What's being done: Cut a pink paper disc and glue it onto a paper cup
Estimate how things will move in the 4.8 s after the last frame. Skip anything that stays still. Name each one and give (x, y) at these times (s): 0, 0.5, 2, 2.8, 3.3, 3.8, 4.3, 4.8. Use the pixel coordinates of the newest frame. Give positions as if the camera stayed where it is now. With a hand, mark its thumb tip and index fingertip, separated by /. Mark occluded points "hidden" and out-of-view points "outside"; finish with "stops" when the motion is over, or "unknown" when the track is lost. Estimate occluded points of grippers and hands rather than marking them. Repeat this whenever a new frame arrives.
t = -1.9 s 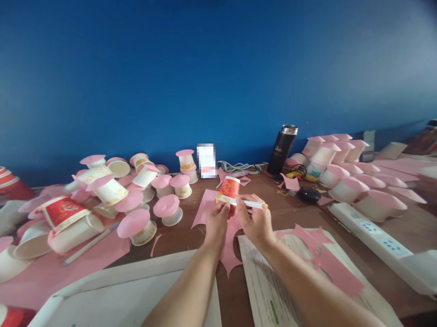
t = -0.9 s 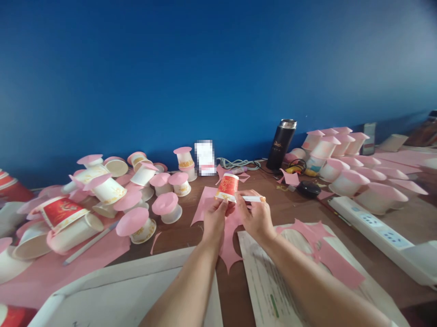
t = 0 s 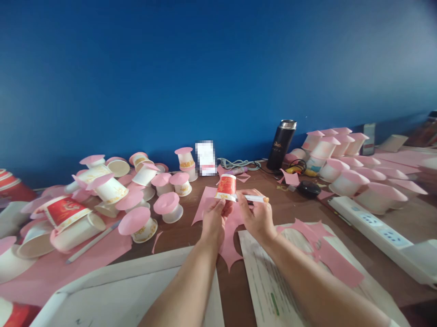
red and white paper cup: (227, 187) (227, 187) (226, 186) (225, 184) (237, 186) (236, 187) (225, 184) (226, 185)
left hand: (227, 198)/(225, 199) (228, 198)/(225, 200) (223, 198)/(223, 199) (220, 197)/(220, 197) (230, 198)/(231, 198) (241, 201)/(240, 201) (229, 197)/(227, 199) (229, 198)/(228, 200)
right hand: (240, 195)/(235, 195) (239, 195)/(235, 196) (239, 195)/(236, 197) (246, 188)/(243, 185) (242, 185)/(241, 186) (242, 187)/(242, 186) (241, 195)/(236, 191) (240, 196)/(234, 194)

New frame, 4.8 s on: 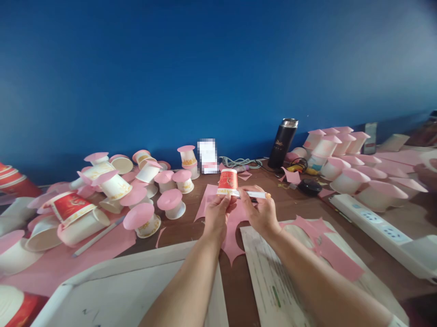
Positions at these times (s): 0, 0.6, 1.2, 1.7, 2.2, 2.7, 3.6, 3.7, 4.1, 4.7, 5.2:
red and white paper cup: (228, 182) (228, 182) (228, 182) (230, 182) (229, 183) (229, 182) (242, 182) (241, 182) (237, 183) (228, 182) (229, 182)
left hand: (232, 194)/(230, 196) (232, 194)/(230, 195) (230, 193)/(228, 195) (230, 194)/(228, 196) (228, 194)/(225, 196) (227, 194)/(224, 195) (237, 196)/(239, 195) (241, 198)/(242, 196) (237, 195)/(236, 196) (229, 193)/(227, 196) (231, 194)/(230, 197)
right hand: (243, 192)/(237, 191) (242, 192)/(238, 193) (244, 191)/(239, 191) (244, 190)/(239, 190) (243, 190)/(239, 190) (244, 189)/(241, 191) (247, 182)/(247, 181) (246, 182)/(247, 181) (243, 184)/(244, 184) (245, 190)/(240, 188) (242, 192)/(237, 192)

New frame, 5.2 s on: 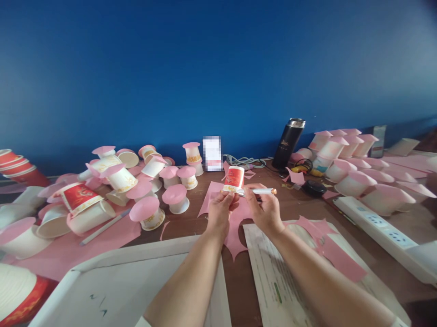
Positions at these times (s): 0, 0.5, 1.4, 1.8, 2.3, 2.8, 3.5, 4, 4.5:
red and white paper cup: (234, 180) (234, 180) (234, 179) (233, 180) (234, 180) (235, 180) (244, 180) (245, 181) (234, 179)
left hand: (236, 191)/(234, 194) (235, 190)/(234, 195) (235, 190)/(232, 194) (233, 190)/(230, 193) (233, 191)/(229, 194) (233, 191)/(228, 193) (234, 192)/(235, 192) (242, 194)/(243, 193) (237, 191)/(236, 194)
right hand: (248, 189)/(242, 189) (248, 188)/(243, 188) (249, 188)/(244, 189) (250, 186)/(246, 189) (248, 189)/(243, 189) (249, 188)/(245, 190) (250, 180)/(246, 182) (250, 180)/(251, 180) unknown

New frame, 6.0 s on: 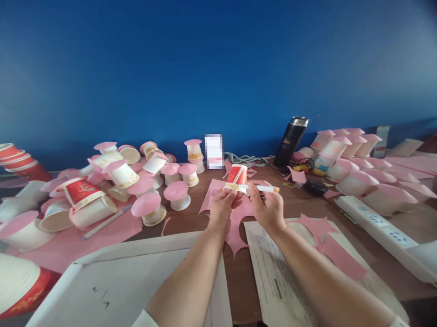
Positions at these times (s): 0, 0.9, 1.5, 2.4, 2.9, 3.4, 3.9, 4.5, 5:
red and white paper cup: (237, 178) (235, 177) (236, 177) (234, 177) (234, 177) (245, 176) (246, 177) (234, 177) (233, 177)
white glue pen with orange end: (263, 189) (264, 188) (264, 188) (264, 188) (265, 189) hidden hidden (276, 180) (259, 189)
left hand: (239, 188)/(237, 192) (236, 188)/(233, 190) (237, 188)/(233, 191) (231, 188)/(228, 189) (230, 188)/(228, 189) (234, 188)/(235, 190) (246, 192)/(246, 189) (234, 188)/(233, 188) (236, 187)/(233, 190)
right hand: (251, 185)/(246, 186) (252, 185)/(247, 187) (252, 185)/(247, 187) (251, 185)/(247, 187) (254, 184)/(249, 184) (255, 176)/(250, 177) (253, 177)/(252, 178) (268, 177)/(265, 173) (248, 189)/(244, 185)

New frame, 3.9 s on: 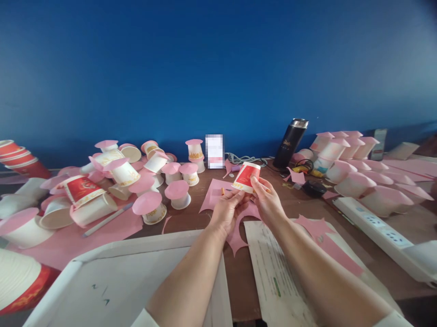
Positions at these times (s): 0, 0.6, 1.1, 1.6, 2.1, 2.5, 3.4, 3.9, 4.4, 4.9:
red and white paper cup: (247, 177) (235, 177) (234, 177) (235, 177) (236, 177) (233, 176) (233, 176) (232, 176) (231, 175) (221, 171)
white glue pen with orange end: hidden (276, 180) (260, 189) stops
left hand: (246, 191)/(247, 189) (235, 187)/(234, 188) (237, 187)/(234, 190) (237, 188)/(234, 191) (239, 188)/(237, 191) (236, 186)/(233, 189) (235, 186)/(232, 189) (231, 187)/(230, 188) (233, 186)/(231, 189) (228, 186)/(231, 188)
right hand: (253, 177)/(253, 178) (268, 177)/(265, 174) (249, 189)/(245, 185) (249, 188)/(244, 186) (248, 189)/(243, 186) (252, 187)/(248, 183) (252, 186)/(247, 184) (253, 186)/(249, 183) (254, 186)/(250, 181) (254, 185)/(251, 179)

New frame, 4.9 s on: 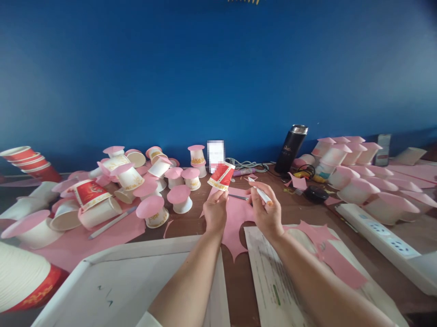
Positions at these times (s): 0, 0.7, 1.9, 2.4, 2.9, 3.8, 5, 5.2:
red and white paper cup: (221, 176) (215, 178) (208, 184) hidden hidden (198, 189) stops
white glue pen with orange end: (262, 193) (255, 197) (252, 196) stops
small orange glue cap: hidden hidden (224, 196) (224, 196) (224, 196) hidden (232, 187) (232, 189)
left hand: (228, 192)/(231, 193) (220, 191)/(220, 190) (208, 196)/(206, 191) unknown
right hand: (253, 191)/(251, 184) (247, 194)/(244, 189) (245, 195)/(242, 190) (245, 195)/(242, 190) (246, 193)/(243, 188) (244, 195)/(240, 190) stops

